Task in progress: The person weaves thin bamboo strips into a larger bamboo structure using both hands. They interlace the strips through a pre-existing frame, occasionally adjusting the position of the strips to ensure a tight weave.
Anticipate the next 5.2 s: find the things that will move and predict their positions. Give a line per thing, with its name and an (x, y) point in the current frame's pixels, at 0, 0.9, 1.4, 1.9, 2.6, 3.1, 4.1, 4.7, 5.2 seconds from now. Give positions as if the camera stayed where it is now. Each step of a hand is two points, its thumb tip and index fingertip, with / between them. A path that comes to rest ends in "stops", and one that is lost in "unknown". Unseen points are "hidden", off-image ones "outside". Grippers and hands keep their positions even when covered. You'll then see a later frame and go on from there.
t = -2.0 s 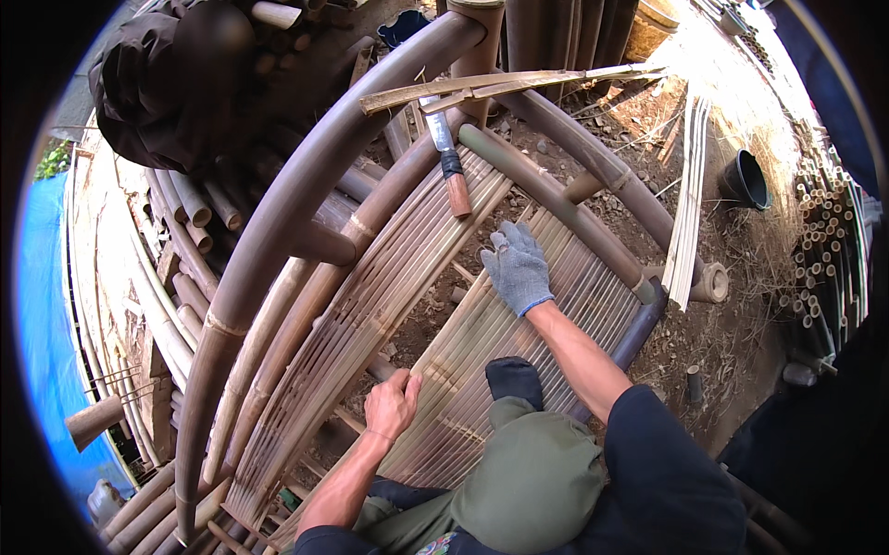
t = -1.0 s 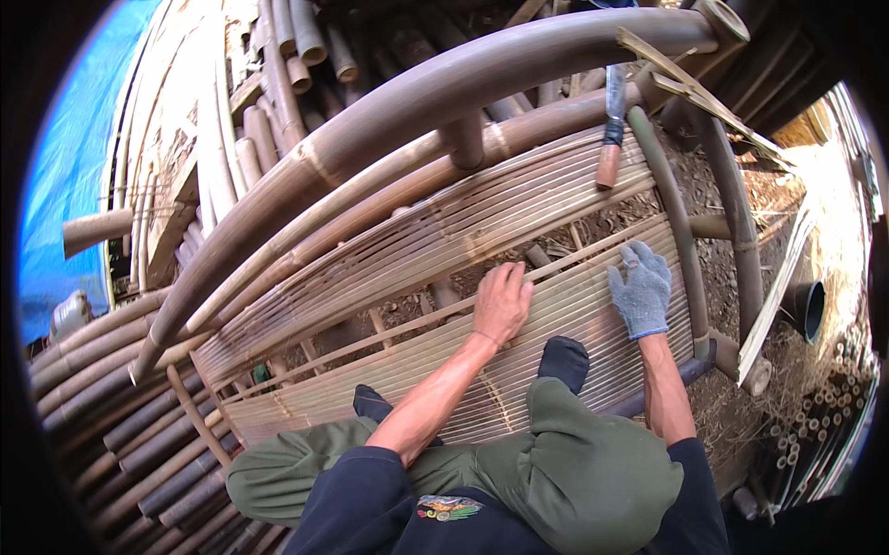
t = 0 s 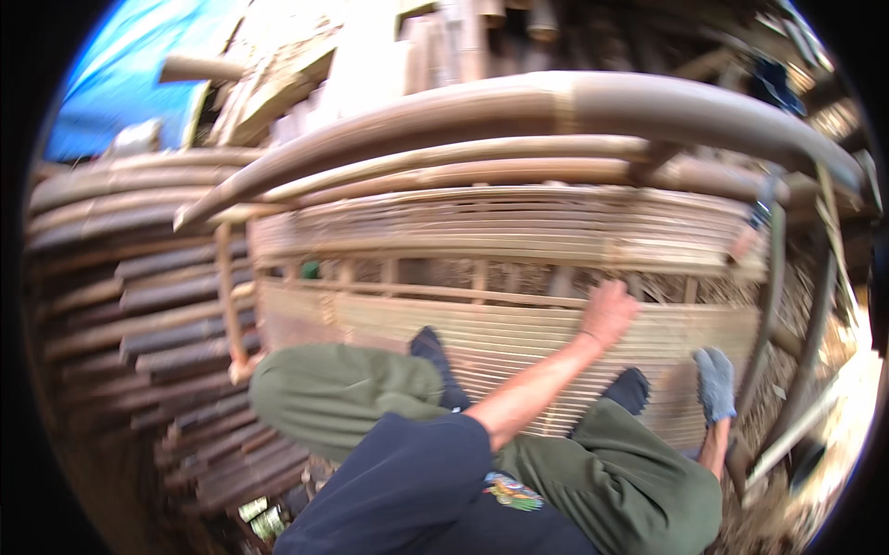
long thin bamboo strip: (433, 291) (491, 300) (522, 302) (518, 302) (442, 294) (443, 297) (431, 294) (430, 295) (516, 301)
left hand: (634, 311)/(629, 310) (661, 288)/(657, 279) (672, 306)/(668, 309) (678, 301)/(674, 296) (669, 313)/(661, 315) (664, 312)/(663, 298) (667, 315)/(668, 305) (490, 311)/(507, 299) (720, 145)/(729, 162)
right hand: (700, 356)/(697, 359) (679, 293)/(679, 293) (704, 315)/(714, 298) (653, 486)/(652, 482) (686, 382)/(706, 373) (694, 348)/(692, 356) (681, 397)/(681, 392) (672, 483)/(677, 481) (614, 297)/(611, 274)

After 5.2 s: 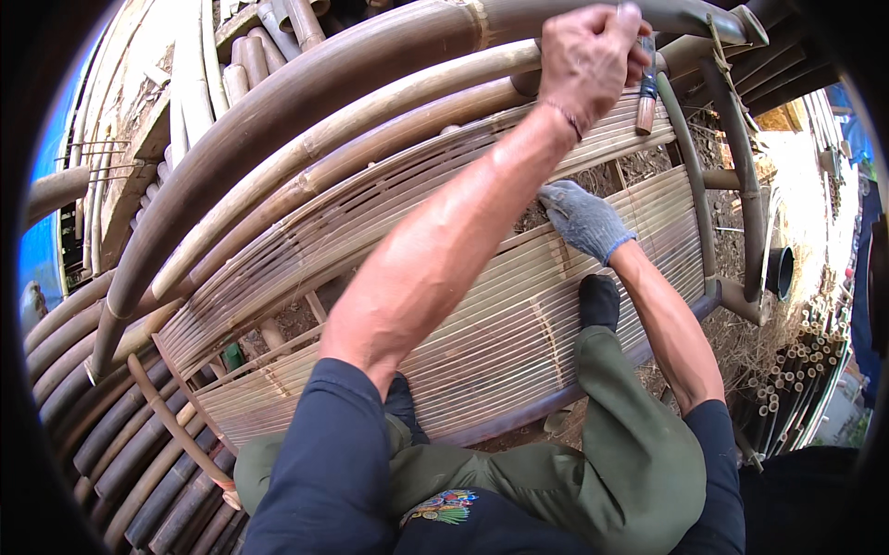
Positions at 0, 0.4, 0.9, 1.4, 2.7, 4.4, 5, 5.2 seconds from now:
long thin bamboo strip: (465, 264) (420, 280) (364, 304) (338, 319) (351, 313) (371, 310) (373, 306) (362, 313)
thin brown binding thread: (572, 173) (448, 244) (473, 304) (431, 290) (413, 307) (404, 318) (421, 327) (408, 318)
left hand: (637, 19)/(645, 33) (398, 277)/(415, 260) (456, 293)/(454, 286) (402, 262)/(402, 254) (406, 274)/(401, 269) (431, 285)/(430, 286) (372, 321)/(380, 306) (343, 366)/(352, 349)
right hand: (557, 211)/(543, 192) (547, 212)/(543, 210) (551, 287)/(573, 232) (553, 242)/(555, 240) (589, 401)/(592, 404) (461, 336)/(469, 327) (494, 327)/(502, 326) (528, 277)/(528, 292)

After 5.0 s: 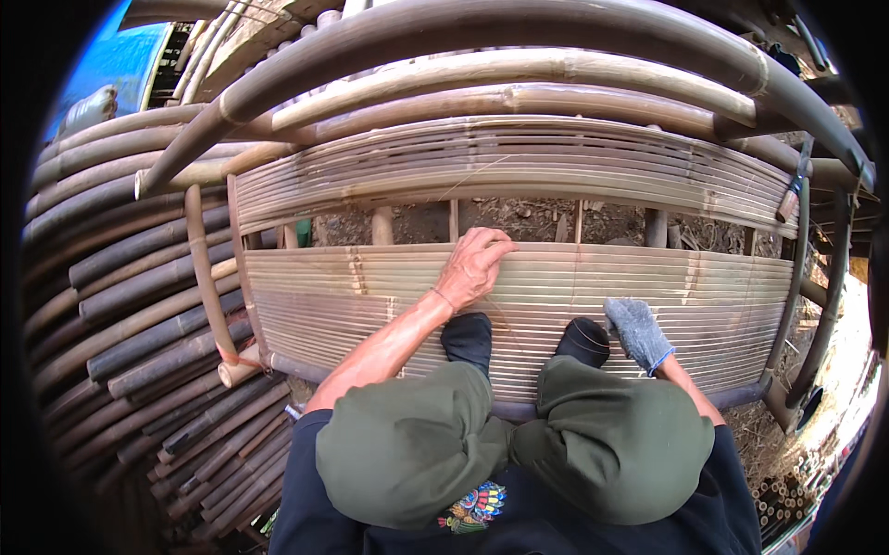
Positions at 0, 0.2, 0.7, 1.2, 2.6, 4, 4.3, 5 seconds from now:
long thin bamboo strip: (514, 246) (499, 247) (499, 247) (499, 247) (499, 247) (489, 251) (506, 250) (505, 244)
thin brown binding thread: (503, 319) (497, 320) (483, 323) (505, 312) (432, 257) (417, 245) (453, 249) (432, 273)
left hand: (495, 261)/(511, 249) (440, 293)/(459, 280) (463, 316)/(470, 310) (475, 317)/(471, 309) (437, 260)/(442, 261) (453, 247)/(455, 259) (450, 249)/(454, 262) (364, 260)/(364, 241)
right hand: (606, 318)/(611, 320) (651, 287)/(644, 300) (662, 368)/(690, 343) (592, 344)/(567, 358) (455, 283)/(449, 265) (452, 244)/(468, 246) (493, 244)/(505, 262) (505, 329)/(503, 317)

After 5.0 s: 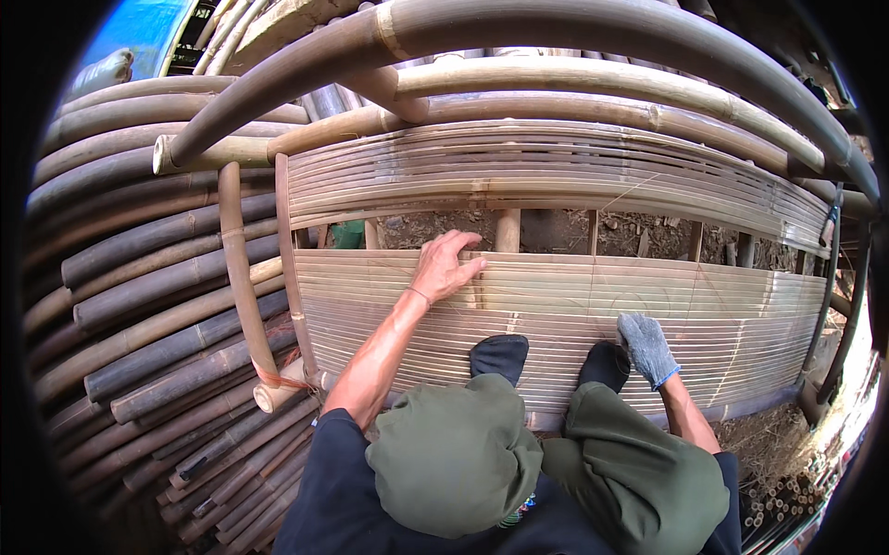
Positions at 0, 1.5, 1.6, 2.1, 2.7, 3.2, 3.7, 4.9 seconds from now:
thin brown binding thread: hidden hidden hidden hidden (467, 298) (487, 329) (505, 314) (411, 350)
left hand: (487, 262)/(483, 240) (393, 287)/(402, 273) (410, 287)/(419, 273) (407, 296)/(408, 287) (434, 282)/(439, 263) (475, 272)/(472, 274) (380, 255)/(391, 244) (362, 238)/(372, 234)
right hand: (621, 339)/(620, 327) (475, 259)/(473, 245) (490, 263)/(491, 252) (455, 299)/(457, 261) (549, 351)/(561, 357) (520, 394)/(535, 396) (611, 376)/(622, 375) (453, 419)/(446, 399)

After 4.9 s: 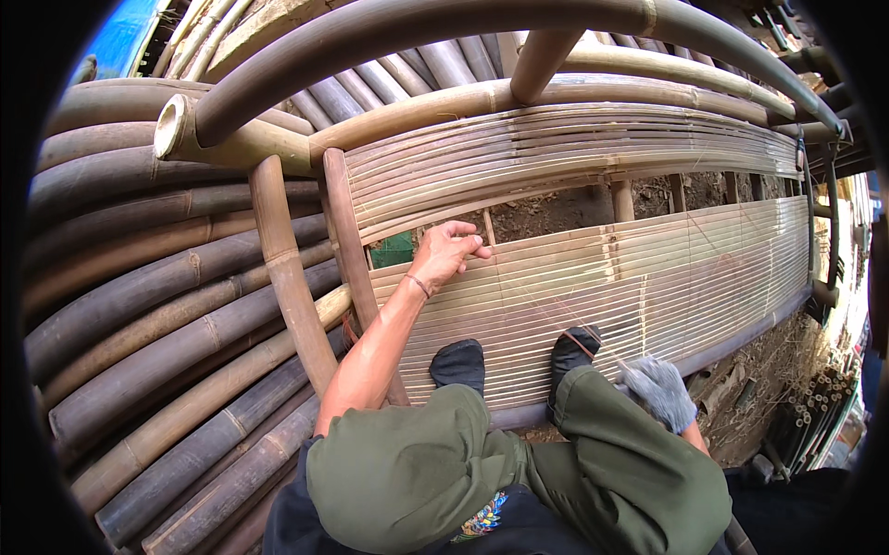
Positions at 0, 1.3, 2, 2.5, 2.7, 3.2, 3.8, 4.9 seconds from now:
thin brown binding thread: (576, 340) (598, 281) (511, 226) (521, 274) (524, 275) hidden hidden hidden
left hand: (478, 235)/(479, 232) (616, 253)/(627, 250) (488, 250)/(485, 256) (489, 249)/(486, 260) (492, 231)/(487, 237) (402, 147)/(385, 129) (458, 242)/(454, 239) (474, 237)/(455, 231)
right hand: (628, 394)/(621, 376) (531, 302)/(532, 299) (557, 191)/(566, 212) (552, 320)/(542, 305) (557, 316)/(549, 303) (609, 258)/(600, 259) (645, 205)/(636, 213) (695, 241)/(694, 198)

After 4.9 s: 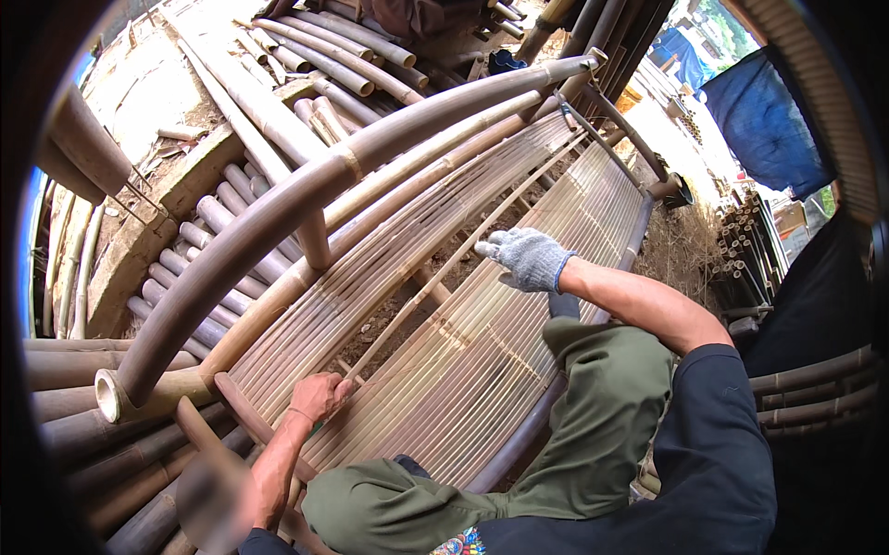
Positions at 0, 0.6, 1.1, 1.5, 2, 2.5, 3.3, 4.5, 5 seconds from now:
long thin bamboo strip: (482, 229) (528, 188) (596, 124) (650, 127) (688, 110) (630, 121) (676, 123) (556, 174) (555, 183)
left hand: (352, 385)/(338, 388) (515, 212)/(491, 212) (540, 168)/(533, 189) (581, 176)/(573, 198) (647, 119)/(655, 137) (624, 127)/(614, 138) (650, 131)/(652, 143) (545, 190)/(531, 195) (546, 197)/(535, 203)
right hand: (504, 274)/(483, 246) (582, 175)/(576, 153) (618, 112)/(630, 98) (699, 87)/(690, 78) (731, 94)/(731, 100) (680, 79)/(673, 76) (724, 101)/(724, 100) (583, 137)/(593, 137) (581, 150)/(588, 149)

